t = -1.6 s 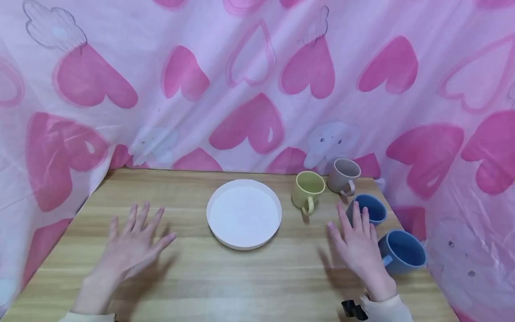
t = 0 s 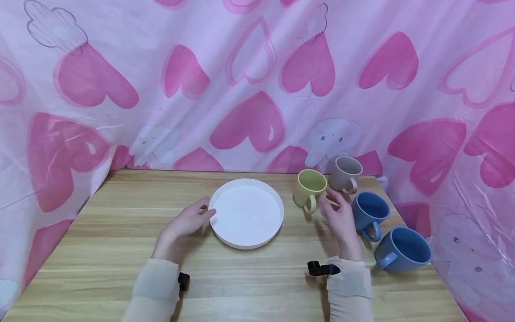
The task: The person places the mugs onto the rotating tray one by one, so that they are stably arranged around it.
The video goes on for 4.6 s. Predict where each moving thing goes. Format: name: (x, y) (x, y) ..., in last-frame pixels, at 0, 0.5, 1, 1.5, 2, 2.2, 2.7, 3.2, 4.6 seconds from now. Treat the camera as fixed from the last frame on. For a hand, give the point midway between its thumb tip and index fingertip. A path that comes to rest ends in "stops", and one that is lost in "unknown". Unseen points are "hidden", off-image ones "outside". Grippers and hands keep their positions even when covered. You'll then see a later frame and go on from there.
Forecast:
yellow-green mug: (310, 188) (310, 188) (310, 189) (310, 189) (310, 190) (310, 191) (320, 183) (298, 169) (252, 178)
right hand: (325, 195) (322, 198) (314, 205) (316, 209) (322, 209) (323, 210) (330, 204) (313, 191) (271, 188)

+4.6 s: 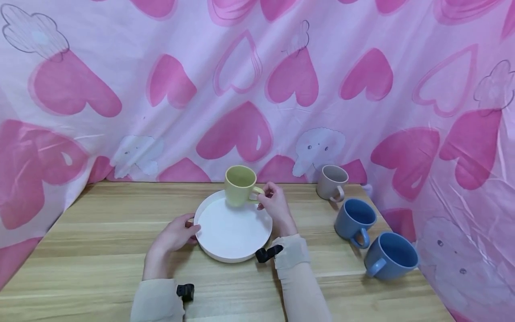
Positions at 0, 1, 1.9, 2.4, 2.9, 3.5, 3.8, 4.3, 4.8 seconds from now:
yellow-green mug: (240, 186) (233, 191) stops
right hand: (260, 197) (254, 196) (275, 195) (288, 199) (314, 209) (361, 248) (384, 264) (395, 270) (385, 266)

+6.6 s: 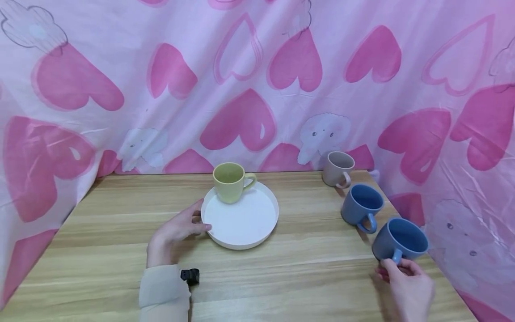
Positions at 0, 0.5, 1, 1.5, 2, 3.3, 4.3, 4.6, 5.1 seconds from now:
blue mug: (400, 241) (403, 242) (398, 233) (361, 213) (319, 196) (264, 184) (258, 186) stops
right hand: (390, 262) (409, 267) (410, 265) (374, 246) (333, 226) (280, 201) (276, 200) stops

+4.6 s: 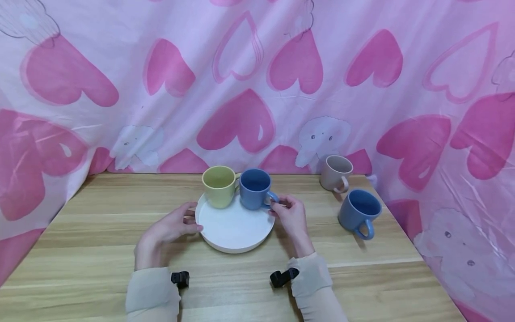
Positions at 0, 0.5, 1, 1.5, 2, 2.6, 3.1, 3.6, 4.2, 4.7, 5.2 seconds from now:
blue mug: (360, 211) (360, 211) (360, 211) (360, 211) (360, 211) (358, 211) (360, 213) (360, 215) (369, 207) (351, 194) (329, 191)
right hand: (273, 203) (274, 200) (292, 199) (334, 199) (376, 215) (366, 232) (369, 232) (370, 231) (377, 225) (365, 212) (346, 207)

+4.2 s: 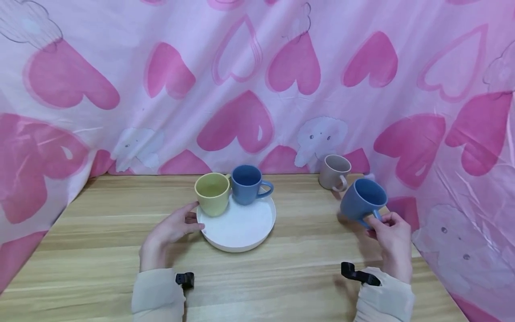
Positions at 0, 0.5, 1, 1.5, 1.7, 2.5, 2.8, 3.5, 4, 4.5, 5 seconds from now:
blue mug: (363, 199) (347, 187) (327, 184) (298, 184) (291, 187) (269, 192) (266, 193) (263, 194) stops
right hand: (375, 222) (362, 209) (344, 205) (317, 204) (309, 205) (288, 209) (285, 210) (278, 214) (275, 213) (272, 211) (280, 197)

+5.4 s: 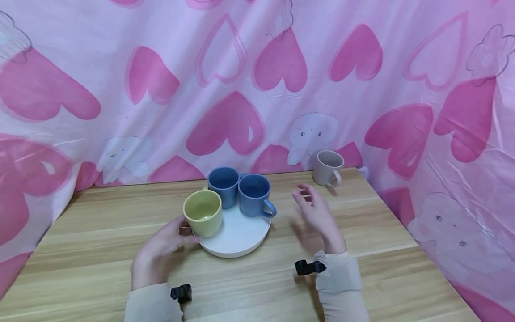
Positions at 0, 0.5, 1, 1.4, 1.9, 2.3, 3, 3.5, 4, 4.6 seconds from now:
gray mug: (327, 167) (327, 167) (327, 167) (328, 167) (328, 169) (329, 172) (336, 174) (339, 169) (321, 165) (295, 174)
right hand: (297, 189) (319, 182) (338, 176) (340, 180) (336, 184) (338, 186) (349, 190) (353, 188) (338, 186) (318, 199)

